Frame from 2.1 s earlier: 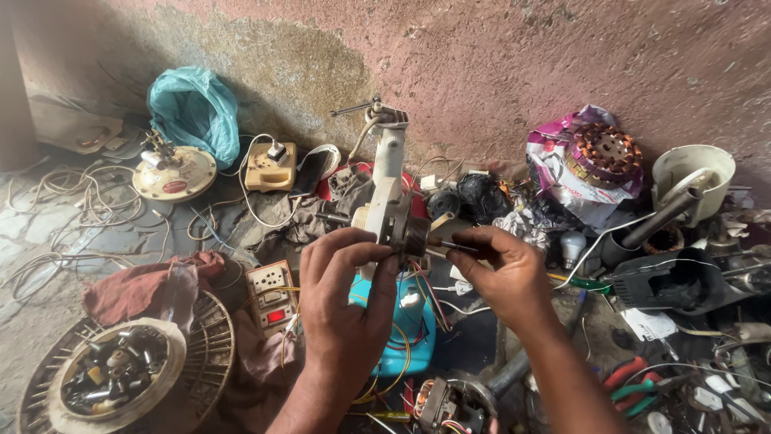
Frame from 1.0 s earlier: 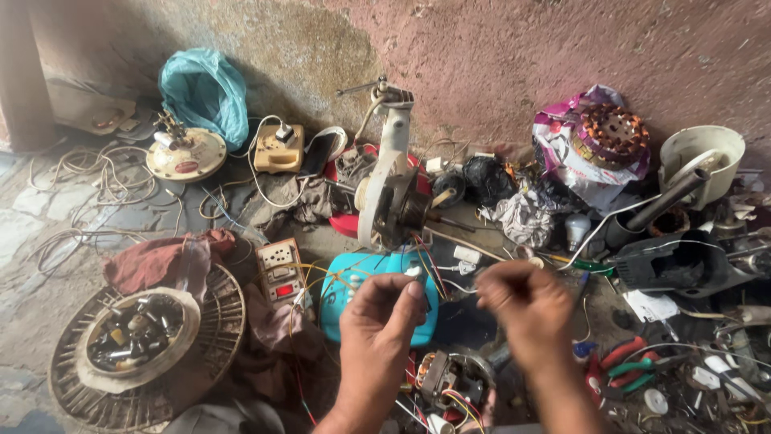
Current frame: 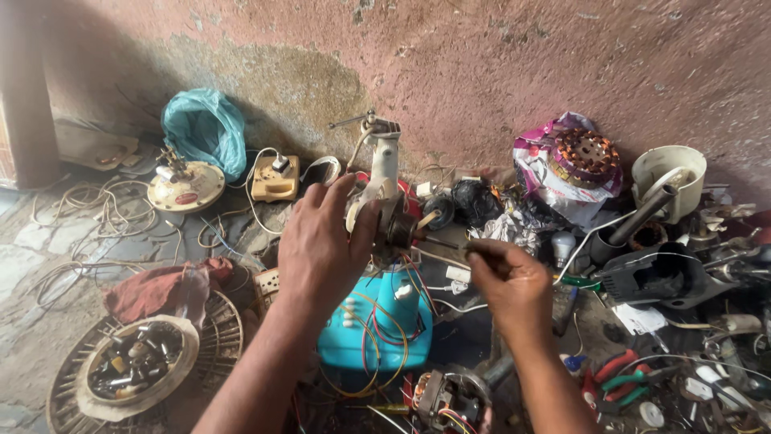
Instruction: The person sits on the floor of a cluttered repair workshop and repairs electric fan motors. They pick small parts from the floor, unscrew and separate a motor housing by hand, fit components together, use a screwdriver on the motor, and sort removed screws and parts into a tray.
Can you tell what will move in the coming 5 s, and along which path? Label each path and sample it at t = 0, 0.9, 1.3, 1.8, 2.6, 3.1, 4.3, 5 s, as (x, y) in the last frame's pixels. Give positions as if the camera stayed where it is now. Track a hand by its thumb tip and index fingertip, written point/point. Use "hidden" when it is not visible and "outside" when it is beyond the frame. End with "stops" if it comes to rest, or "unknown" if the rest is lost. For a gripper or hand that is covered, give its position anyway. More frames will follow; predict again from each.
cream fan motor housing on teal stand: (376, 222) (468, 299) (530, 294) (520, 275) (538, 259) (522, 250) (498, 233) (527, 227)
metal rotor with long shaft: (402, 230) (485, 303) (554, 309) (539, 290) (554, 274) (527, 256) (523, 241) (550, 239)
left hand: (369, 206)/(349, 181) (490, 308)/(472, 298) (590, 321)/(533, 285) (563, 296)/(524, 267) (589, 316)/(535, 242) (559, 280)/(558, 210) (520, 251)/(522, 226) (549, 252)/(547, 231)
right hand: (471, 262)/(473, 248) (529, 332)/(526, 320) (613, 340)/(612, 325) (590, 319)/(590, 311) (609, 299)/(609, 293) (585, 281)/(585, 265) (559, 265)/(563, 251) (588, 257)/(585, 247)

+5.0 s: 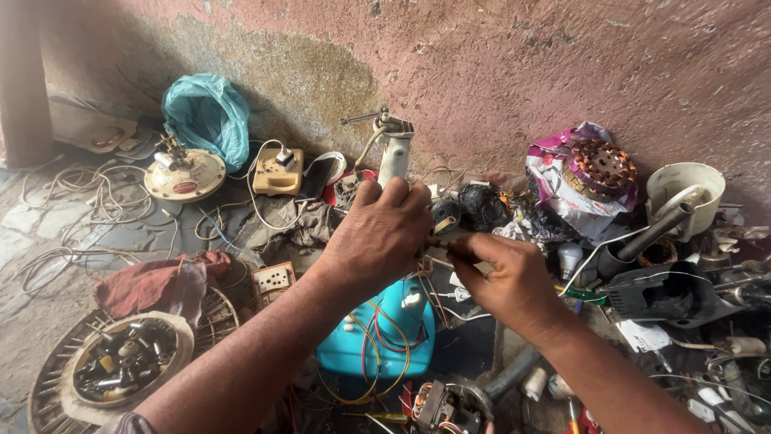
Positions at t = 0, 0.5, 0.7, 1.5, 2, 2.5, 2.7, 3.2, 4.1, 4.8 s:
cream fan motor housing on teal stand: (402, 227) (406, 233) (408, 239) (416, 190) (416, 190) (416, 190) (416, 190) (416, 190) (416, 190) (168, 58)
metal rotor with long shaft: (425, 240) (431, 246) (435, 251) (456, 217) (458, 173) (309, 161) stops
square stator with copper windings and wires: (443, 407) (443, 407) (443, 407) (443, 407) (443, 407) (443, 407) (443, 407) (320, 317) (270, 111) (134, 18)
left hand: (417, 254)/(416, 231) (424, 253)/(421, 237) (427, 255)/(424, 243) (355, 240)/(376, 195) (7, 329)/(11, 312) (13, 266)/(16, 241) (125, 242)/(132, 207) (318, 363)/(309, 323) (215, 114)/(214, 116) outside/(137, 8)
right hand: (455, 261)/(452, 250) (444, 255)/(443, 246) (453, 265)/(453, 246) (488, 237)/(492, 211) (442, 204)/(456, 158) (407, 127)/(405, 126) (431, 244)/(438, 255) (316, 350)/(348, 302) (344, 147)/(330, 142) (216, 65)/(237, 58)

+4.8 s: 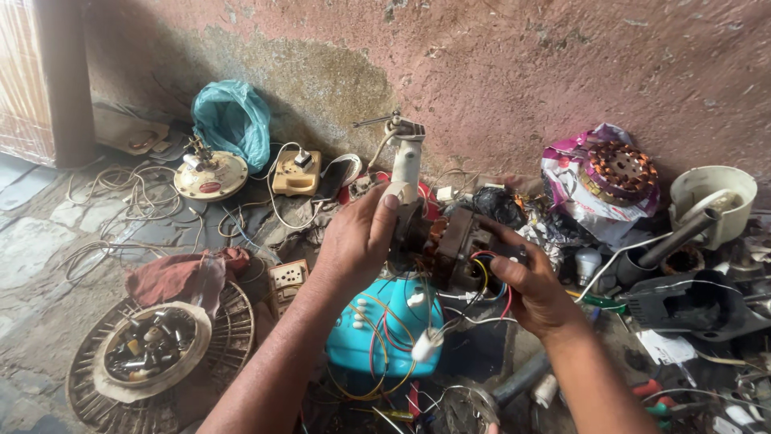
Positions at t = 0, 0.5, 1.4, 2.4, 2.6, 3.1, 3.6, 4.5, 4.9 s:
cream fan motor housing on teal stand: (399, 219) (393, 225) (396, 231) (395, 214) (409, 194) (356, 202) (345, 186) (354, 191) (363, 161)
square stator with copper windings and wires: (459, 250) (455, 249) (441, 247) (474, 243) (487, 232) (430, 245) (434, 244) (431, 232) (422, 214)
left hand: (391, 199)/(396, 188) (380, 209)/(387, 202) (383, 217)/(390, 205) (343, 187)/(362, 186) (354, 176)/(361, 158) (315, 176)/(327, 150) (298, 154)/(319, 136) (316, 154)/(320, 169) (322, 107)/(346, 116)
right hand: (498, 263)/(477, 223) (486, 264)/(467, 227) (452, 270)/(444, 228) (443, 239)/(436, 205) (443, 232)/(444, 191) (394, 239)/(403, 196) (417, 221)/(415, 193) (421, 205)/(419, 170) (408, 187)/(407, 149)

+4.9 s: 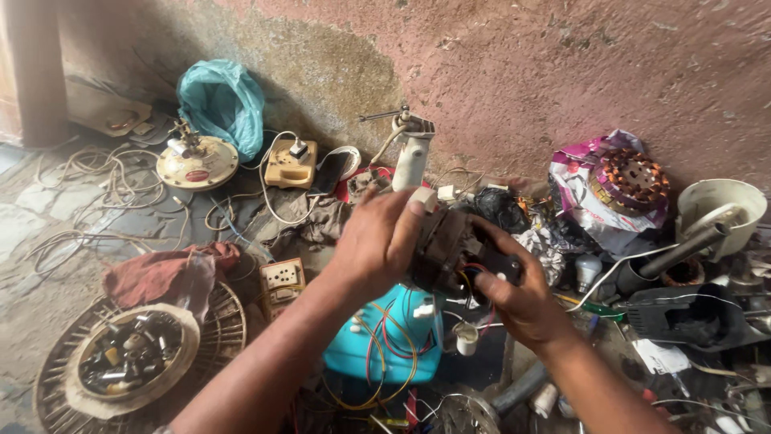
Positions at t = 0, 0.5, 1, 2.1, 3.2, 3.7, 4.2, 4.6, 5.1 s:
cream fan motor housing on teal stand: (420, 227) (413, 202) (408, 201) (426, 163) (401, 130) (407, 127) (374, 131) (354, 103) (308, 60)
square stator with copper windings and wires: (451, 251) (440, 227) (437, 220) (471, 167) (442, 130) (446, 125) (400, 116) (390, 92) (342, 44)
left hand: (407, 201)/(419, 197) (407, 178)/(416, 179) (399, 172)/(405, 163) (429, 270)/(425, 264) (312, 107)/(317, 88) (341, 114)/(357, 103) (321, 119)/(332, 129) (295, 91)/(306, 97) (240, 52)/(253, 63)
right hand: (488, 281)/(471, 224) (471, 249)/(462, 202) (468, 235)/(455, 196) (510, 182)/(491, 149) (472, 131)/(458, 102) (453, 139)/(472, 80) (381, 158)/(398, 68) (361, 133)/(389, 44) (316, 86)/(334, 3)

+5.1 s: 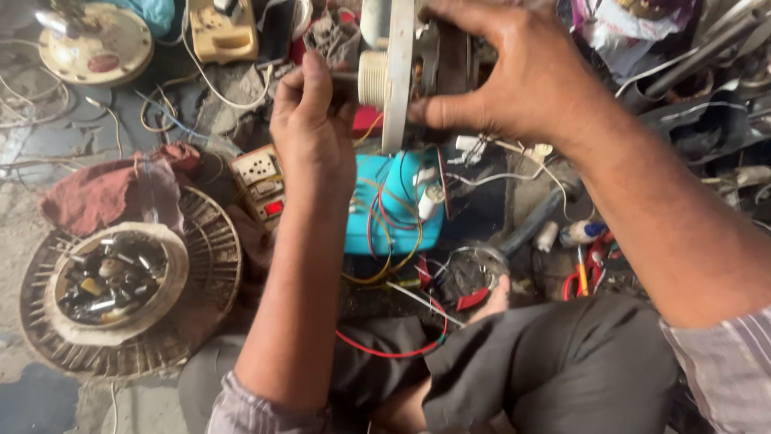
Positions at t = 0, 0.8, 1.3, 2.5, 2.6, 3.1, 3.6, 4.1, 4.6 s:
cream fan motor housing on teal stand: (399, 72) (353, 93) (343, 86) (355, 34) (351, 33) (320, 49) (296, 44) (262, 28) (256, 25)
square stator with copper windings and wires: (453, 63) (388, 73) (362, 56) outside outside outside outside outside outside
left hand: (307, 64)/(318, 70) (254, 80)/(267, 87) (216, 77)/(224, 45) (194, 8)/(212, 3) (194, 2)/(210, 6) (165, 22)/(182, 19) (147, 9)/outside outside outside
right hand: (428, 116)/(434, 5) (360, 127)/(367, 12) (334, 119)/outside (327, 52)/outside (325, 50)/outside (280, 60)/outside (266, 59)/outside (252, 74)/outside (245, 74)/outside

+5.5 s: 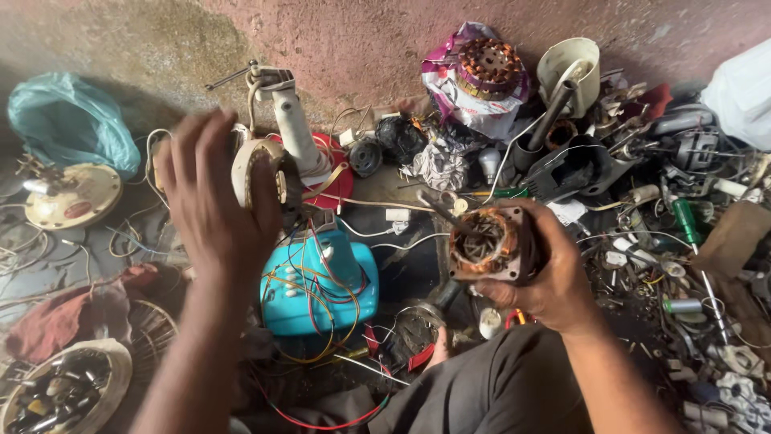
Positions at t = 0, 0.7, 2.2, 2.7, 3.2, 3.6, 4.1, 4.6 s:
cream fan motor housing on teal stand: (265, 182) (246, 152) stops
metal rotor with long shaft: (479, 239) (374, 304) (361, 349) (355, 350) (315, 433) outside hidden hidden
square stator with copper windings and wires: (487, 242) (373, 309) (318, 362) (311, 361) outside outside stops
small dark washer: hidden hidden hidden hidden (281, 302) (278, 290) (265, 284) hidden
left hand: (262, 160)/(233, 123) (405, 345)/(379, 276) (337, 354)/(343, 332) (324, 359)/(323, 338) (260, 311)/(268, 292) (270, 339)/(285, 282) (199, 306)/(269, 283) (246, 297)/(262, 291)
right hand: (485, 294)/(501, 210) (417, 369)/(393, 279) (400, 396)/(373, 318) (397, 397)/(375, 319) outside/(339, 385) outside/(334, 393) (284, 316)/(277, 302) (281, 316)/(282, 307)

